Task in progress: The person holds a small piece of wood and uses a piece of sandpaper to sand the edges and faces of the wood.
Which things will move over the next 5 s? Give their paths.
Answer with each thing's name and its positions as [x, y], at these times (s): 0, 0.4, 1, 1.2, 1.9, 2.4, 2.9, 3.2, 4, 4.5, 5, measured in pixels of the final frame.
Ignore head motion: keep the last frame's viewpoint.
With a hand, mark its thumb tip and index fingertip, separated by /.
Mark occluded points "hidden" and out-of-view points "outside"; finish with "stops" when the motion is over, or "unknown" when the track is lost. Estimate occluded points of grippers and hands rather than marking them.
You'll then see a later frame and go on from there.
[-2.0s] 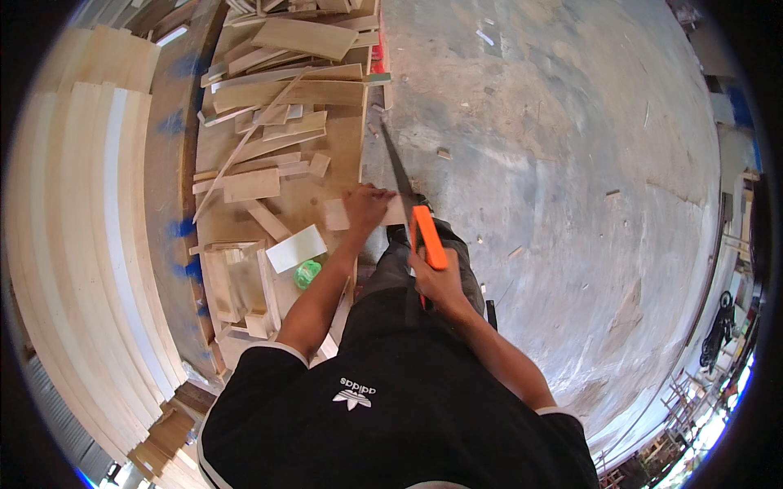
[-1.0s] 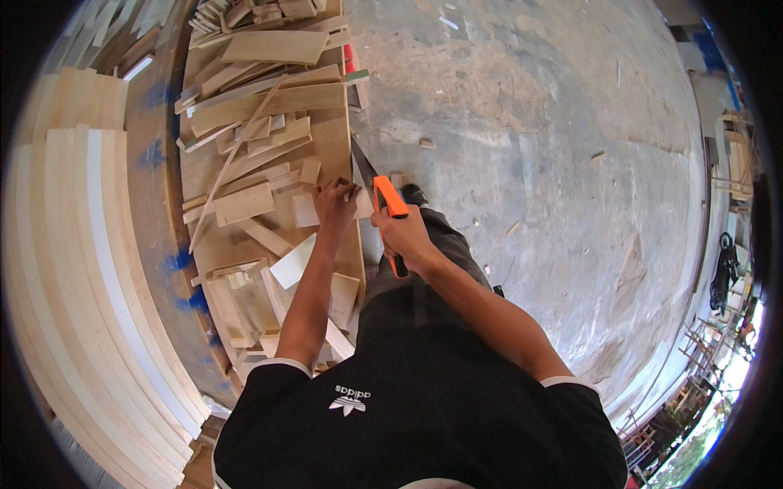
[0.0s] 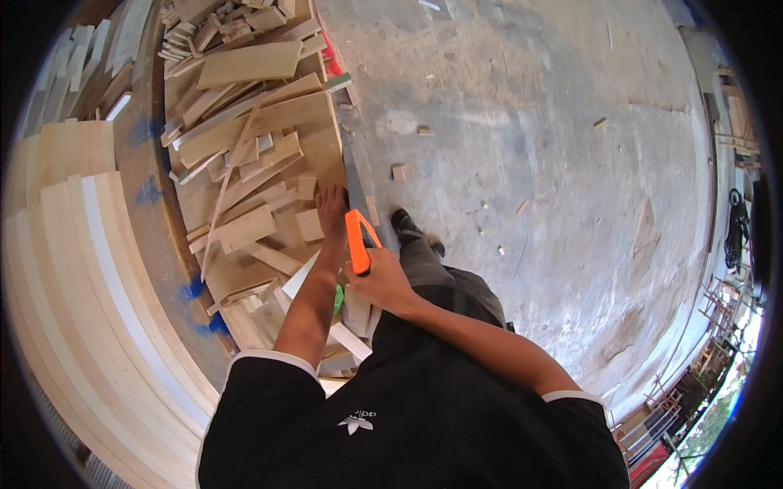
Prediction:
hand saw with orange handle: [354, 222] [360, 221] [358, 231] [364, 228] [366, 240] [362, 235] [358, 229] [357, 226] [370, 230] [362, 210] [371, 217]
right hand: [350, 264]/[365, 272] [356, 267]/[366, 250] [355, 280]/[357, 255] [362, 275]/[362, 249] [361, 292]/[364, 269] [357, 284]/[359, 257] [349, 278]/[358, 254] [349, 275]/[357, 252] [360, 283]/[366, 266] [357, 258]/[365, 244] [363, 245]/[369, 234]

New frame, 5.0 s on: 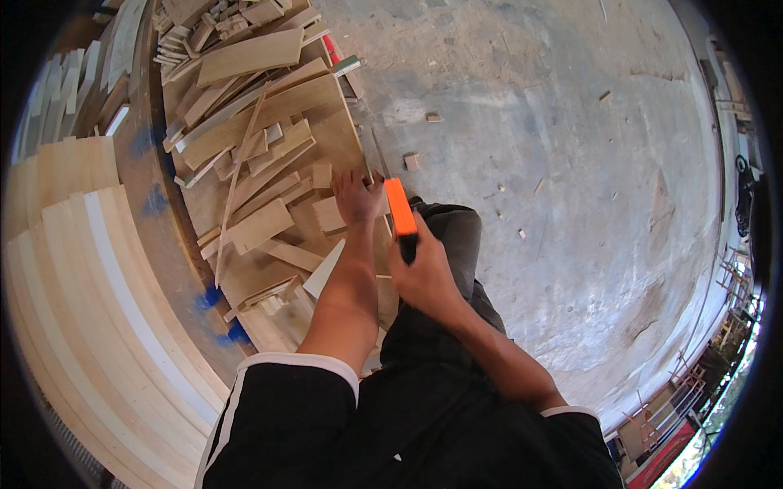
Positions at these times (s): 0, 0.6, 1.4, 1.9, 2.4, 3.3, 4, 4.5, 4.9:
hand saw with orange handle: [396, 196] [380, 170] [383, 160] [383, 165] [378, 164] [377, 145] [393, 167] [368, 158] [368, 164]
left hand: [372, 174]/[362, 182] [373, 172]/[362, 176] [374, 176]/[363, 177] [375, 172]/[363, 176] [368, 178]/[358, 174] [378, 182]/[364, 171] [376, 177]/[363, 167] stops
right hand: [391, 226]/[396, 215] [360, 143]/[366, 148] [375, 178]/[374, 166] [362, 139]/[368, 147] [373, 187]/[376, 175] [372, 157]/[373, 155] [376, 145]/[377, 149] [362, 166]/[368, 163] [358, 181]/[372, 175]

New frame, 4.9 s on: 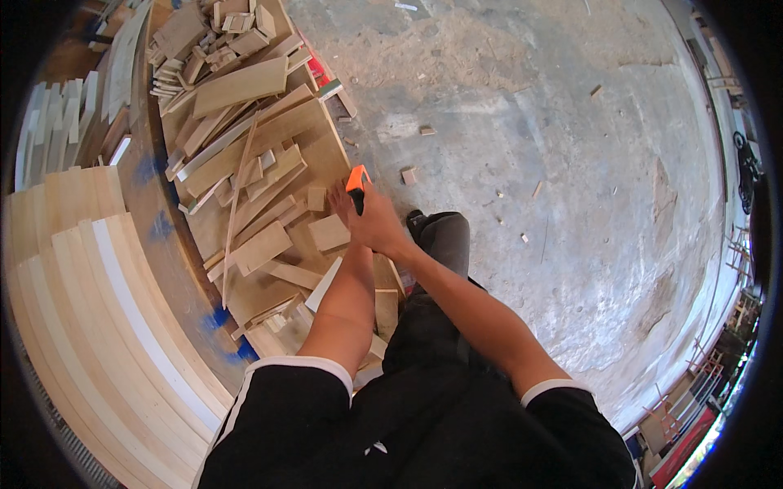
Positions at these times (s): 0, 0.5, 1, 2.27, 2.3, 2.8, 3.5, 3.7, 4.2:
hand saw with orange handle: [356, 183] [362, 191] [372, 172] [368, 166] [370, 163] [411, 180] [396, 201] [395, 201] [390, 201]
left hand: [363, 187]/[352, 183] [363, 189]/[354, 187] [366, 189]/[356, 185] [361, 189]/[352, 186] [360, 188]/[352, 185] [355, 183]/[352, 182] [373, 198]/[367, 198] [368, 194]/[361, 196] [354, 183]/[349, 183]
right hand: [347, 201]/[360, 194] [361, 228]/[369, 210] [365, 187]/[366, 178] [364, 170]/[367, 168] [367, 168]/[370, 163] [401, 196]/[406, 191] [384, 214]/[391, 211] stops

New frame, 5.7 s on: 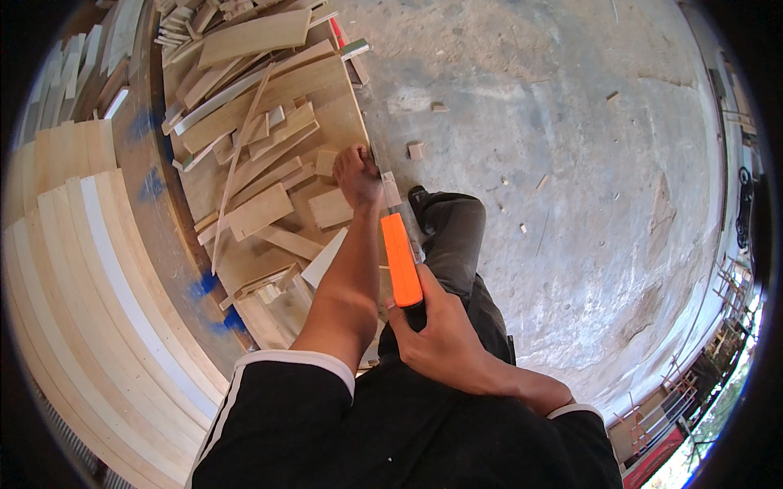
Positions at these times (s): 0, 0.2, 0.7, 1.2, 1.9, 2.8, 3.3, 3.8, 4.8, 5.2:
hand saw with orange handle: [395, 235] [390, 231] [396, 239] [375, 132] [380, 201] [378, 246] [375, 238] [395, 202] [375, 129] [365, 132]
right hand: [388, 310]/[402, 286] [381, 299]/[397, 271] [385, 316]/[400, 283] [356, 146]/[362, 150] [370, 249]/[386, 224] [373, 333]/[384, 297] [372, 303]/[386, 268] [384, 245]/[387, 221] [367, 146]/[371, 152] [349, 150]/[361, 153]

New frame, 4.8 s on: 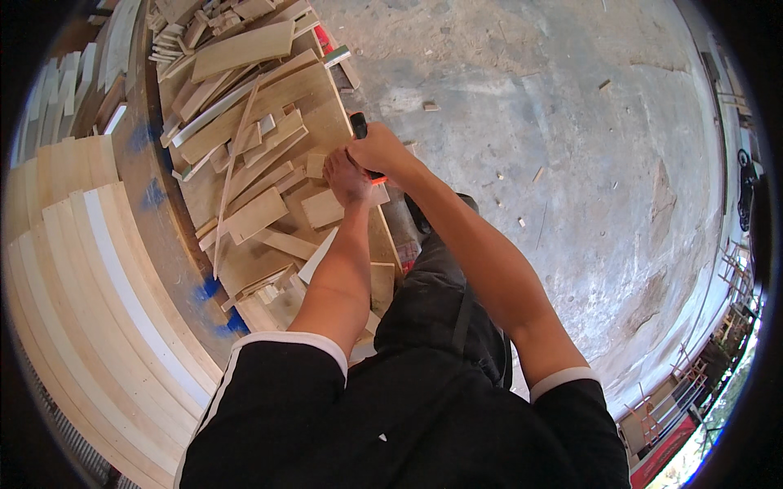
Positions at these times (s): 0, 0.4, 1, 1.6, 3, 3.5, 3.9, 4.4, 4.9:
hand saw with orange handle: [361, 131] [352, 134] [360, 172] [366, 135] [366, 191] [369, 192] [365, 194] [379, 151] [411, 138]
right hand: [355, 148]/[359, 153] [337, 152]/[350, 155] [353, 196]/[360, 180] [358, 148]/[361, 151] [366, 232]/[371, 225] [369, 235]/[369, 227] [367, 239]/[368, 224] [380, 138]/[382, 148] [396, 159]/[407, 159]

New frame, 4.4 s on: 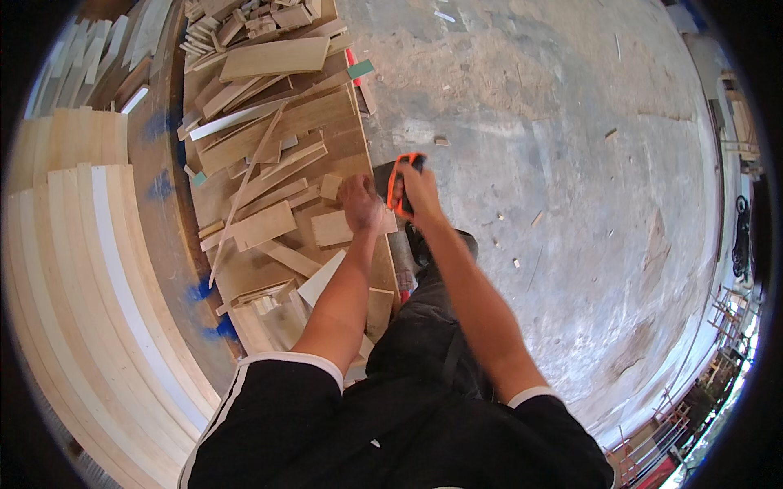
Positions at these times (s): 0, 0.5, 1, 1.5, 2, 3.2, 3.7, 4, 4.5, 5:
hand saw with orange handle: [395, 181] [428, 172] [406, 270] [401, 282] [395, 262] [378, 191] [380, 197] [390, 245] [383, 178] [381, 191]
right hand: [398, 169]/[398, 179] [410, 191]/[420, 192] [398, 324]/[405, 301] [393, 334]/[400, 326] [384, 311]/[395, 285] [364, 199]/[367, 195] [373, 220]/[381, 214] [382, 293]/[394, 275] [374, 188]/[377, 186] [374, 206]/[379, 203]

